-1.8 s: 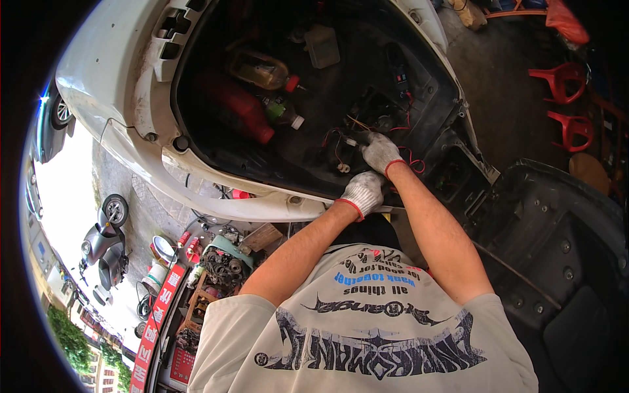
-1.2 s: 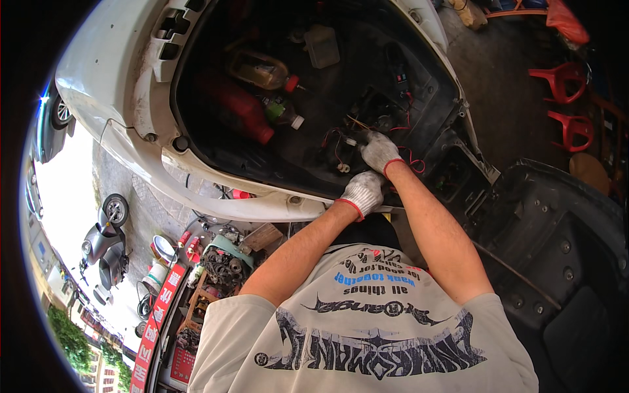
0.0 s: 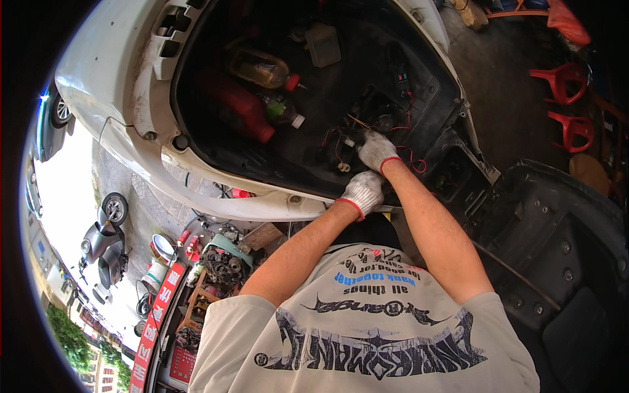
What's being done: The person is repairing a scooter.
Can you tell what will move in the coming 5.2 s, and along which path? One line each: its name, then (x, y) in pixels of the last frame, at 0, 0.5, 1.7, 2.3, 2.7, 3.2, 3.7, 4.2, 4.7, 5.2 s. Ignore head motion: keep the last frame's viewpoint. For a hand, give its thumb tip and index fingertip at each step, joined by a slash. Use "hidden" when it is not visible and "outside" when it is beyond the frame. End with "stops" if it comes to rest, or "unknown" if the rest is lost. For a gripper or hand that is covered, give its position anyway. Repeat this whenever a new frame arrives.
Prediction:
right hand: (362, 145)/(364, 135) (362, 145)/(364, 136) (359, 147)/(361, 130) (359, 147)/(362, 133) (360, 147)/(358, 144) (354, 152)/(352, 145) (355, 152)/(355, 153) stops

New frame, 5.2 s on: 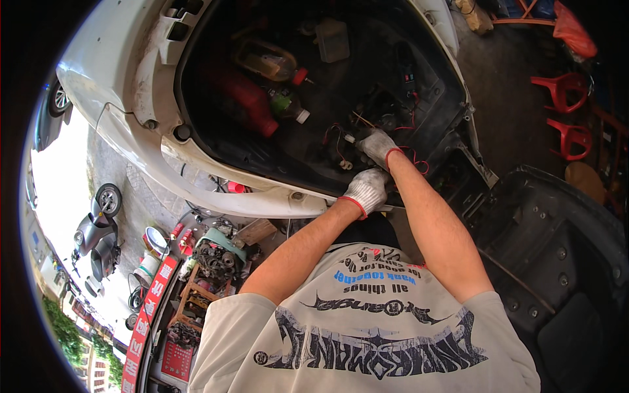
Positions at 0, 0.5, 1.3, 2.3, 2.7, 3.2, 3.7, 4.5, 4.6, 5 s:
right hand: (360, 143)/(357, 148) (357, 148)/(352, 144) (353, 142)/(348, 139) (345, 137)/(348, 132) (348, 139)/(350, 134) (350, 140)/(350, 136) (351, 141)/(351, 136) (369, 144)/(363, 141) (371, 145)/(366, 141) (370, 144)/(372, 137)

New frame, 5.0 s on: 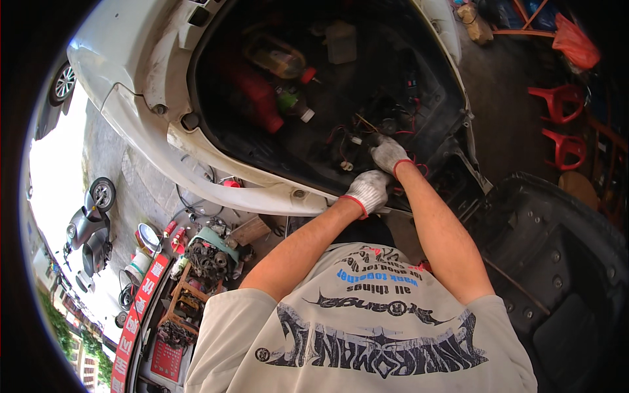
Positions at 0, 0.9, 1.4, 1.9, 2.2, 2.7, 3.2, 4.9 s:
right hand: (371, 147)/(372, 140) (367, 145)/(369, 134) (366, 145)/(369, 134) (366, 146)/(364, 128) (366, 147)/(370, 126) (366, 147)/(366, 126) (366, 147)/(360, 133) (364, 147)/(360, 131)

